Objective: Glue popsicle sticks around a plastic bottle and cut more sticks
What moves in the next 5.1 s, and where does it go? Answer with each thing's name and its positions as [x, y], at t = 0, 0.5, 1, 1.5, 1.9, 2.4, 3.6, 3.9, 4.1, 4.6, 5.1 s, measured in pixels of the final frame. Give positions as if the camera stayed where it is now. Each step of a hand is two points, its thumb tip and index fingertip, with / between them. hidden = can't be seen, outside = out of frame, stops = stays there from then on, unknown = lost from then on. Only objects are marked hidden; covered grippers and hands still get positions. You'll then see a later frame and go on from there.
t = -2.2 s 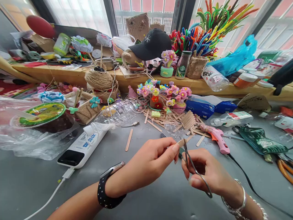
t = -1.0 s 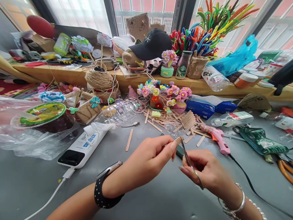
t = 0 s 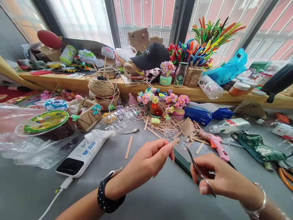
small metal scissors: [198, 170] [202, 157] [206, 162] stops
wooden popsicle stick: [174, 144] [175, 149] [175, 154] [177, 160] [171, 160] [177, 155] [181, 151] [185, 155] [185, 154] [184, 152] [183, 151]
left hand: [173, 146]/[174, 161] [173, 153]/[170, 156] [175, 157]/[173, 161] [175, 162]/[170, 165] [175, 165]/[174, 161] [173, 159]/[173, 154] [164, 155]/[179, 147] [170, 164]/[182, 153] [173, 163]/[181, 151] [174, 161]/[181, 151] [174, 160]/[181, 150]
right hand: [194, 193]/[198, 186] [206, 157]/[207, 158] [202, 147]/[200, 150] [183, 162]/[184, 168] [183, 159]/[185, 170] [185, 160]/[182, 159] [200, 148]/[189, 160] [193, 152]/[187, 164] [192, 150]/[187, 162] [192, 150]/[185, 161] [189, 151]/[185, 161]

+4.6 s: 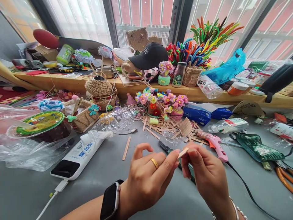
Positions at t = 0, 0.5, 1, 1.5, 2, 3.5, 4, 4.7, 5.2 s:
wooden popsicle stick: [182, 153] [181, 153] [175, 146] [176, 150] [177, 168] [179, 173] [176, 166] [156, 159] [152, 150]
left hand: [171, 162]/[179, 153] [171, 162]/[178, 151] [169, 150]/[179, 158] [170, 153]/[180, 162] [183, 165]/[194, 177] [189, 177]/[185, 183] [186, 171]/[182, 178] [156, 162]/[152, 167] [151, 154]/[149, 157]
right hand: [189, 151]/[183, 163] [187, 153]/[183, 163] [192, 147]/[185, 153] [180, 151]/[171, 141] [186, 151]/[184, 158] [184, 149]/[176, 153] [185, 148]/[182, 157] [182, 171]/[183, 161] [191, 166]/[187, 161]

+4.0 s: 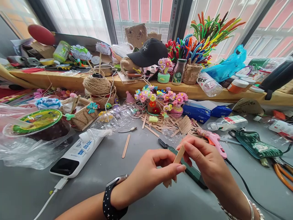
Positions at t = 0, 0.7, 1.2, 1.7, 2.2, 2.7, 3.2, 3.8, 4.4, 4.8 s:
wooden popsicle stick: [175, 163] [156, 157] [151, 148] [153, 150] [155, 153] stops
dark green utility knife: [186, 166] [183, 163] [182, 160] [185, 164] [175, 169] [171, 170] [169, 168] [167, 166] [172, 173] [171, 174]
left hand: [185, 168]/[181, 175] [156, 160]/[151, 165] [151, 152]/[149, 155] [152, 154]/[149, 156] [153, 157]/[149, 161] [154, 157]/[150, 160] [152, 156]/[149, 162] stops
right hand: [185, 145]/[181, 155] [181, 168]/[182, 158] [190, 163]/[187, 159] [185, 169]/[186, 168] [178, 178]/[176, 163] [177, 179]/[172, 162] [177, 179]/[172, 162] [178, 180]/[171, 164] [180, 183]/[173, 168] [179, 185]/[174, 170]

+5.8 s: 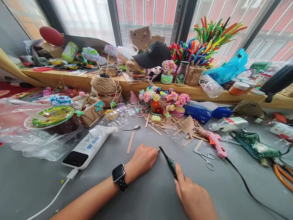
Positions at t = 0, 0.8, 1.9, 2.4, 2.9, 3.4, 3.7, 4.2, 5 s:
dark green utility knife: [174, 169] [168, 161] [173, 168] stops

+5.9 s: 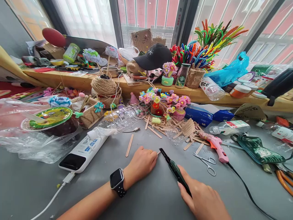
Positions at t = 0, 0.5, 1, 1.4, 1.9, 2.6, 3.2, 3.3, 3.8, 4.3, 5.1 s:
wooden popsicle stick: [158, 153] [158, 153] [158, 153] [158, 153] [156, 154] [157, 150] [157, 147] [157, 147] [156, 149] [157, 150] [157, 152]
dark green utility knife: [178, 175] [177, 175] [174, 175] [175, 175] [179, 173] [196, 170] [194, 170] [192, 170] [186, 171] [183, 167] [176, 170]
left hand: [156, 157]/[152, 162] [157, 156]/[152, 161] [156, 156]/[152, 161] [156, 157]/[152, 162] [156, 155]/[153, 154] [155, 151]/[150, 158] [154, 150]/[153, 155] [155, 150]/[153, 155] [154, 150]/[154, 154] [155, 153]/[151, 158] [156, 154]/[152, 157]
right hand: [184, 183]/[178, 167] [183, 185]/[178, 169] [182, 187]/[177, 170] [183, 187]/[178, 170] [184, 182]/[179, 166] [201, 178]/[197, 164] [199, 176]/[194, 163] [197, 178]/[192, 164] [191, 179]/[186, 164] [187, 176]/[184, 161] [181, 180]/[176, 164]

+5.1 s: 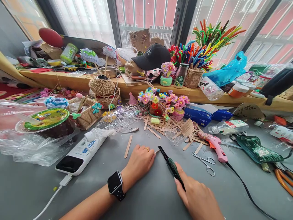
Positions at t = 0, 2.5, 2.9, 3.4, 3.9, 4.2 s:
dark green utility knife: [175, 171] [174, 170] [174, 170] [174, 170] [172, 166] [168, 159]

